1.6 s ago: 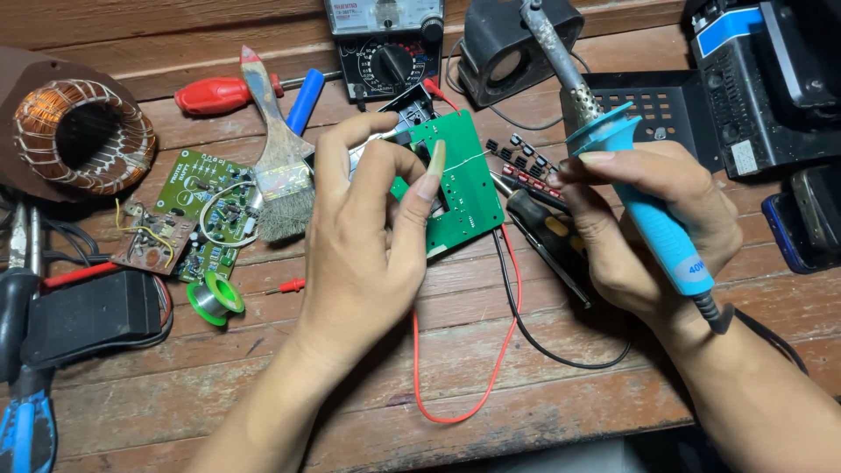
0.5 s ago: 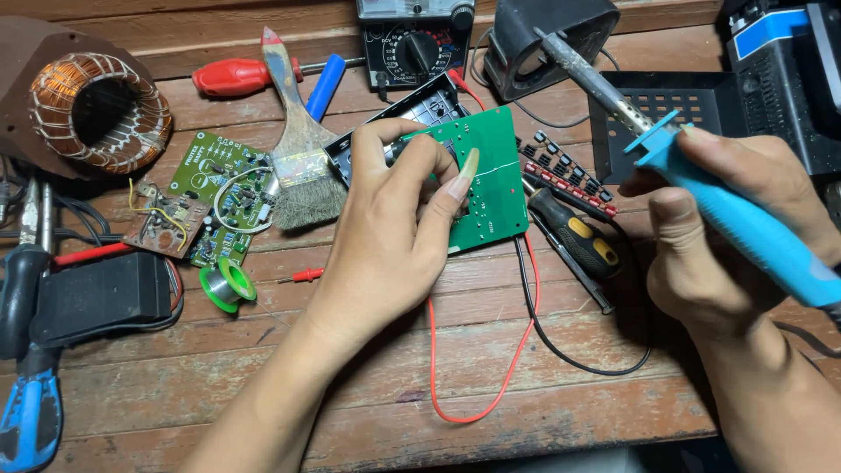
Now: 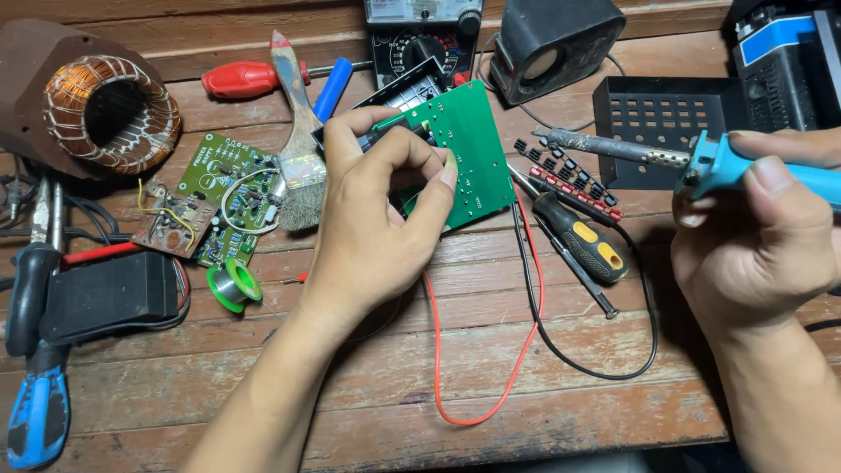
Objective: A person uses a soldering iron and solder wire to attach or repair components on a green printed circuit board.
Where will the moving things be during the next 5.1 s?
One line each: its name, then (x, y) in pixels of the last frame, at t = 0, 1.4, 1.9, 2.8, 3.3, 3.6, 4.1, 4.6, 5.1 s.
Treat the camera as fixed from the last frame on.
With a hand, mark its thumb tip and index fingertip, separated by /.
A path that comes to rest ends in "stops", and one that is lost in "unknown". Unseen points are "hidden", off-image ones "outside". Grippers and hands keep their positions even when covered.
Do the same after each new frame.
blue soldering iron: (720, 164) (678, 154) (674, 190) (623, 224) (608, 224) (607, 223) (600, 221) stops
green printed circuit board: (460, 155) (451, 145) (434, 145) (432, 157) stops
thin solder wire: (456, 162) (451, 142) (428, 162) (422, 179) stops
left hand: (441, 173)/(434, 186) (426, 135)/(417, 144) (403, 154)/(397, 163) (416, 175)/(406, 187) (413, 176)/(403, 188) (415, 176)/(404, 189) (411, 184)/(400, 191) stops
right hand: (763, 172)/(738, 143) (708, 148)/(688, 145) (682, 201)/(691, 175) (634, 221)/(639, 203) (615, 216)/(621, 202) (617, 216)/(618, 199) (612, 217)/(613, 200) stops

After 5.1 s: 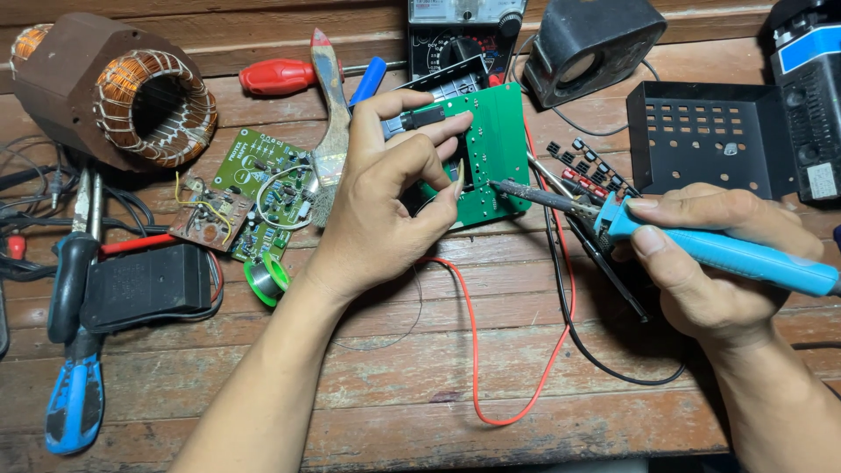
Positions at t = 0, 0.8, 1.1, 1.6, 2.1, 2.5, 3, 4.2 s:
blue soldering iron: (635, 223) (634, 223) (655, 217) (642, 220) (637, 222) (633, 222) (634, 220) (681, 208)
right hand: (646, 223)/(649, 204) (646, 222)/(650, 204) (664, 216)/(675, 198) (652, 220)/(657, 203) (647, 219)/(653, 204) (646, 218)/(650, 202) (641, 217)/(651, 200) (697, 216)/(700, 193)

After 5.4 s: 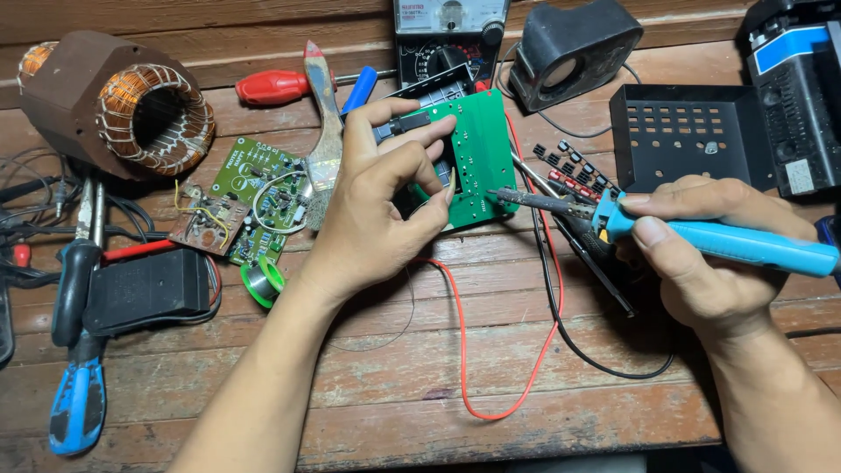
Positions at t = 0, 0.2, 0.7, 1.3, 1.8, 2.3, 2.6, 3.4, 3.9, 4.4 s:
right hand: (643, 214)/(641, 197) (636, 213)/(634, 201) (625, 217)/(623, 200) (625, 211)/(628, 194) (624, 216)/(621, 198) (652, 213)/(653, 201) (647, 215)/(648, 196) (642, 215)/(640, 198) (635, 215)/(634, 197) (633, 215)/(634, 199)

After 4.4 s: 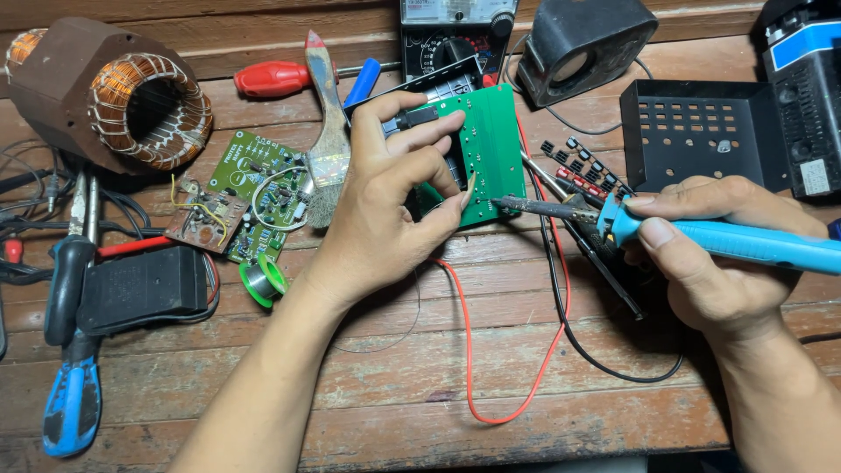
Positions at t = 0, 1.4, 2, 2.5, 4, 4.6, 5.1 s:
blue soldering iron: (635, 225) (658, 213) (651, 217) (644, 218) stops
right hand: (646, 216)/(647, 199) (679, 211)/(673, 194) (667, 210)/(668, 196) (658, 206)/(661, 195) (653, 206)/(651, 193) stops

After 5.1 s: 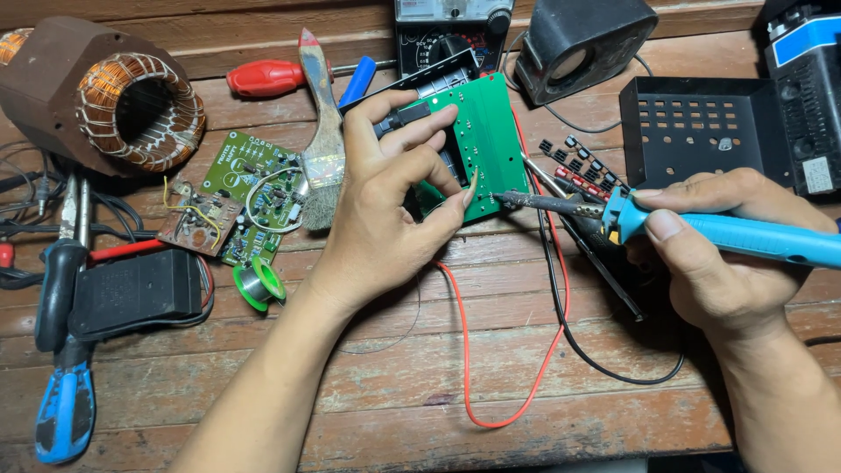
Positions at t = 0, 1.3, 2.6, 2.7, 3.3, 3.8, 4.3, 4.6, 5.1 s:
right hand: (649, 206)/(652, 197) (662, 209)/(663, 194) (652, 208)/(655, 197) (652, 210)/(655, 198) (652, 209)/(650, 195) (651, 209)/(651, 194) (669, 212)/(668, 195) (665, 211)/(666, 196) (661, 211)/(663, 197)

